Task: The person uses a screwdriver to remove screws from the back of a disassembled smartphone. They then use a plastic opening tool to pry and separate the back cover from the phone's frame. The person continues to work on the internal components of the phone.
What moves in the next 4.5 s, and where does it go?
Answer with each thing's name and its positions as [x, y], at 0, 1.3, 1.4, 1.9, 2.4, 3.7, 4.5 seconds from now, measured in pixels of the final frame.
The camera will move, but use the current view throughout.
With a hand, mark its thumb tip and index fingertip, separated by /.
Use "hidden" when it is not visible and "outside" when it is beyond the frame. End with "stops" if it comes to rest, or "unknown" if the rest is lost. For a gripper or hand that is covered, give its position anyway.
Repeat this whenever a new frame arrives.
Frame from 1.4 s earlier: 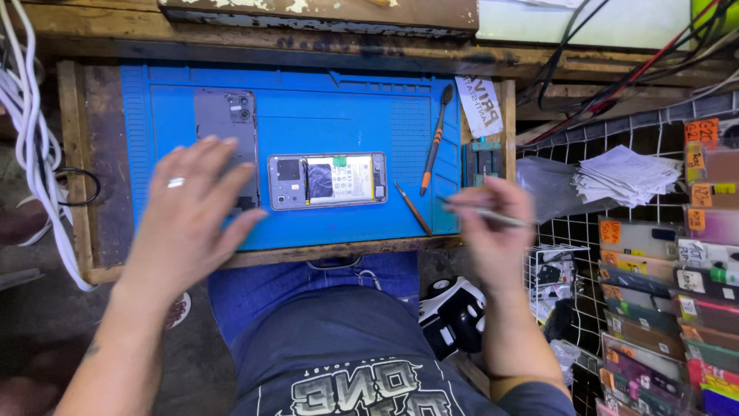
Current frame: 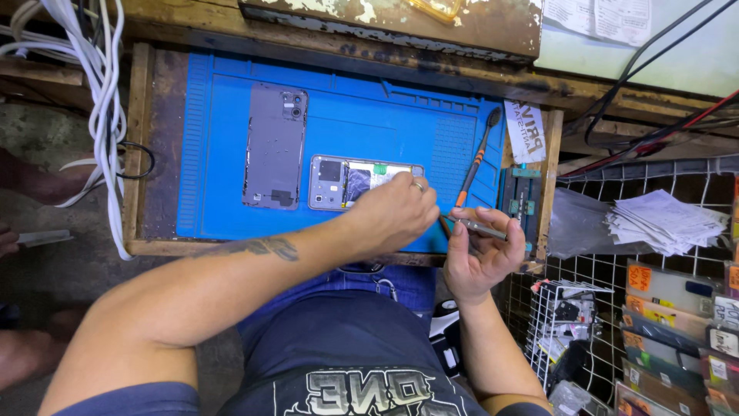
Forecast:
slim metal precision screwdriver: [478, 228] [444, 220] [438, 227] [432, 224] [466, 221] [482, 219] [478, 211]
left hand: [416, 221]/[412, 207] [360, 219]/[359, 185] [366, 221]/[365, 189] [400, 220]/[400, 213] [412, 220]/[411, 215] [417, 217]/[413, 207] [419, 223]/[418, 217]
right hand: [459, 227]/[516, 221] [432, 221]/[472, 207] [418, 233]/[445, 225] [420, 229]/[433, 223] [461, 224]/[498, 214] [482, 224]/[523, 211] [476, 218]/[514, 203]

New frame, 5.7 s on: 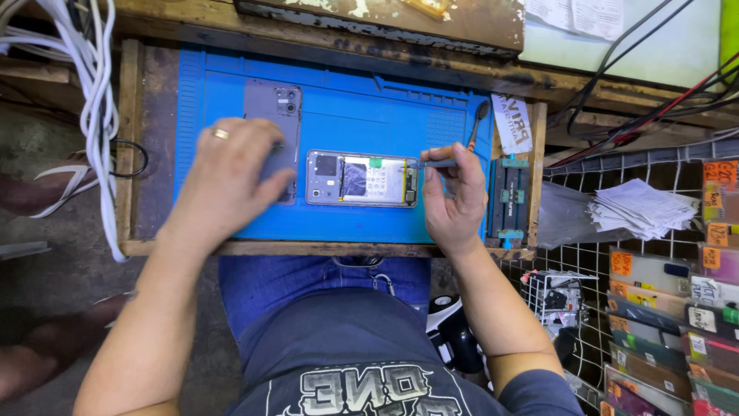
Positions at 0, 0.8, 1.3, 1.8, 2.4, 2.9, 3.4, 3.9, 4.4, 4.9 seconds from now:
slim metal precision screwdriver: [440, 163] [428, 173] hidden hidden hidden hidden hidden hidden hidden [519, 160]
left hand: [285, 175]/[275, 142] [321, 211]/[321, 154] [320, 212]/[318, 155] [320, 211]/[320, 156] [322, 210]/[320, 157] [323, 210]/[321, 158] [324, 210]/[319, 155] [324, 210]/[318, 159] [323, 210]/[317, 160] [333, 209]/[328, 162]
right hand: [428, 170]/[456, 142] [418, 178]/[420, 165] [414, 174]/[414, 165] [415, 182]/[411, 157] [415, 180]/[410, 160] [423, 185]/[421, 154] [414, 182]/[409, 160] [416, 181]/[413, 155] [413, 186]/[408, 164] [495, 159]/[505, 137]

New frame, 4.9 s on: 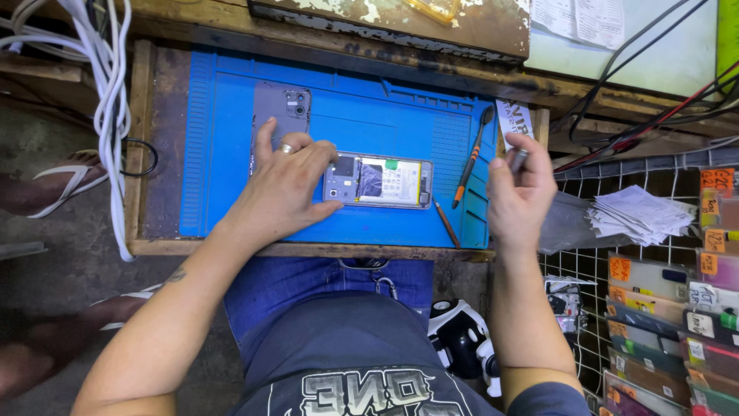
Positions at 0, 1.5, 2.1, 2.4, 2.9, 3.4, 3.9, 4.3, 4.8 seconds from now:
slim metal precision screwdriver: [517, 161] [384, 147] [374, 146] [372, 148] [370, 151] [371, 150] [405, 139] [386, 147] [383, 148]
left hand: [336, 207]/[333, 160] [339, 210]/[334, 152] [337, 210]/[334, 152] [342, 186]/[342, 157] [358, 165]/[359, 154] [358, 162]/[365, 143] [359, 158]/[351, 159] [346, 147]/[339, 144] [332, 158]/[329, 152]
right hand: [494, 160]/[505, 138] [371, 147]/[373, 124] [368, 156]/[371, 129] [373, 148]/[371, 127] [372, 153]/[367, 128] [366, 163]/[371, 129] [396, 148]/[424, 116] [383, 155]/[397, 121] [380, 155]/[388, 121]

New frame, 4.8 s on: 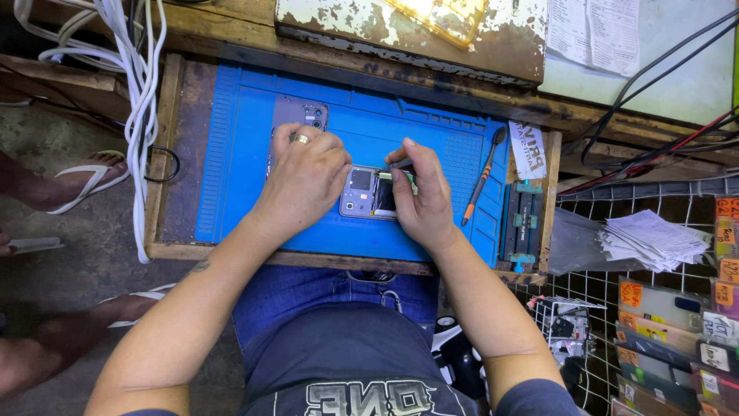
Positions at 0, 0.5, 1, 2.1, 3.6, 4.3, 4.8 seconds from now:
slim metal precision screwdriver: [400, 164] [399, 164] [399, 164] [415, 169] [388, 194] [383, 196] [395, 196]
left hand: [349, 171]/[346, 165] [351, 176]/[351, 170] [351, 175]/[351, 169] [374, 174]/[369, 172] [349, 223]/[350, 165] [350, 224]/[349, 166] [351, 224]/[349, 172]
right hand: [396, 171]/[406, 140] [396, 170]/[405, 140] [396, 170]/[405, 140] [404, 175]/[433, 144] [379, 203]/[388, 185] [382, 196]/[383, 179] [394, 202]/[406, 178]

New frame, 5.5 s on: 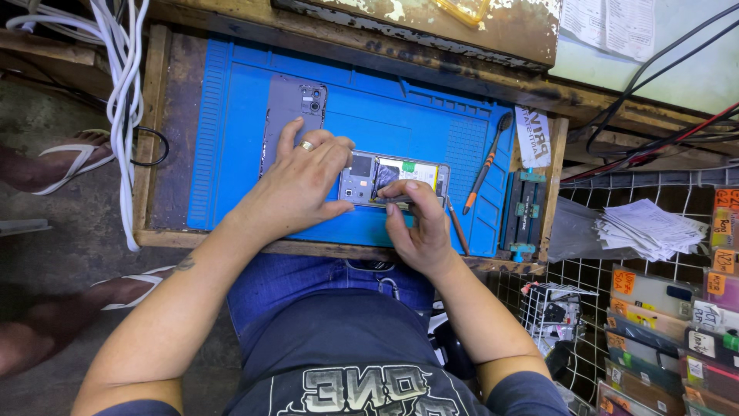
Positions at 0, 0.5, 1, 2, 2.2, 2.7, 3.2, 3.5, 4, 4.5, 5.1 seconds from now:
slim metal precision screwdriver: [395, 200] [386, 202] [392, 192] [392, 193] [391, 158] [370, 148] [363, 147] [363, 147] [366, 146] [382, 150] [361, 162]
right hand: [389, 206]/[407, 183] [376, 204]/[383, 185] [385, 194]/[392, 173] [396, 197]/[407, 173] [389, 166]/[410, 133] [369, 153]/[379, 122] [368, 152]/[358, 127] [359, 156]/[366, 128] [368, 148]/[365, 116] [375, 159]/[392, 122] [361, 169]/[367, 147]

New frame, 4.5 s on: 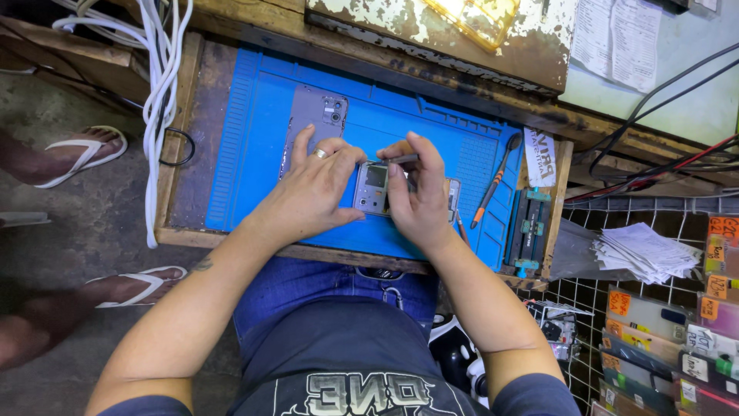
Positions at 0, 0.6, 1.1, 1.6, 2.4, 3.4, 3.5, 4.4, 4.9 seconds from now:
slim metal precision screwdriver: [400, 159] [380, 170] [382, 162] [382, 163] [394, 170] [380, 166] [377, 168] [388, 163] [401, 181]
right hand: [391, 168]/[412, 133] [377, 177]/[387, 156] [373, 170]/[389, 139] [378, 164]/[385, 139] [390, 178]/[403, 147] [370, 184]/[381, 152] [377, 175]/[376, 144] [376, 177]/[392, 147] [393, 191]/[415, 157]

